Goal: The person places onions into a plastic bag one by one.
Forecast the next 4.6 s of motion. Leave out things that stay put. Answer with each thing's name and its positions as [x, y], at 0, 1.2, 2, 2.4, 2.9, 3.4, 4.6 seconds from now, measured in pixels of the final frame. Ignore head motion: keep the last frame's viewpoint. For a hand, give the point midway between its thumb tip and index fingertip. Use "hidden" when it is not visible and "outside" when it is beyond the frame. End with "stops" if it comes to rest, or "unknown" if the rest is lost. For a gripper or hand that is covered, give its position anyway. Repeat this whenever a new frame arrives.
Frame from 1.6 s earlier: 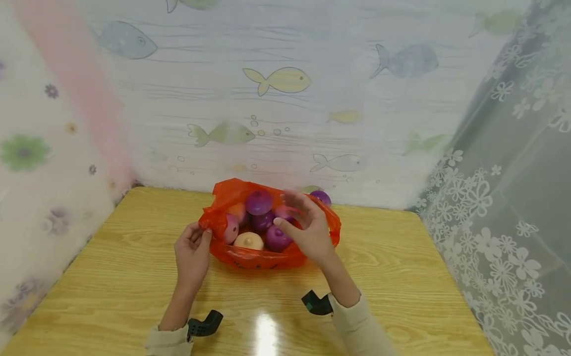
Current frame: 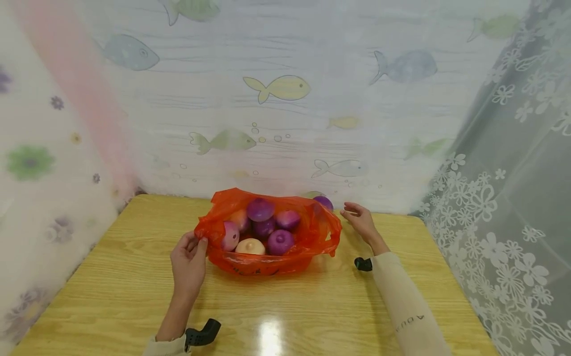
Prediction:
purple onion: [322, 206] [321, 205] [331, 205] [337, 206] [346, 203] [350, 204] [278, 242]
right hand: [340, 207] [324, 206] [331, 206] [339, 205] [349, 202] [353, 203] [282, 239]

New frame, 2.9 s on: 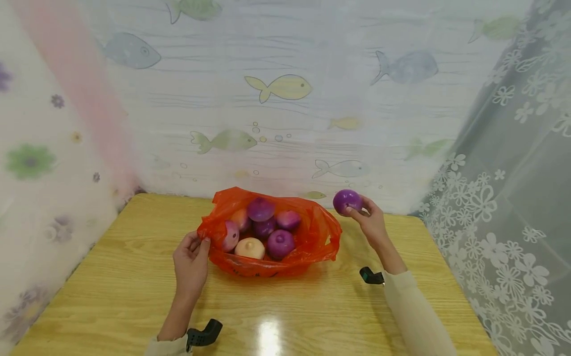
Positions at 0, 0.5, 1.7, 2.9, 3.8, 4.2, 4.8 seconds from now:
purple onion: [347, 203] [352, 204] [280, 242] [259, 224] [252, 225] [251, 229] [243, 207]
left hand: [205, 235] [204, 234] [207, 232] [208, 230] [208, 233] [208, 233] [207, 210]
right hand: [349, 202] [353, 203] [283, 239] [260, 221] [255, 223] [256, 224] [255, 207]

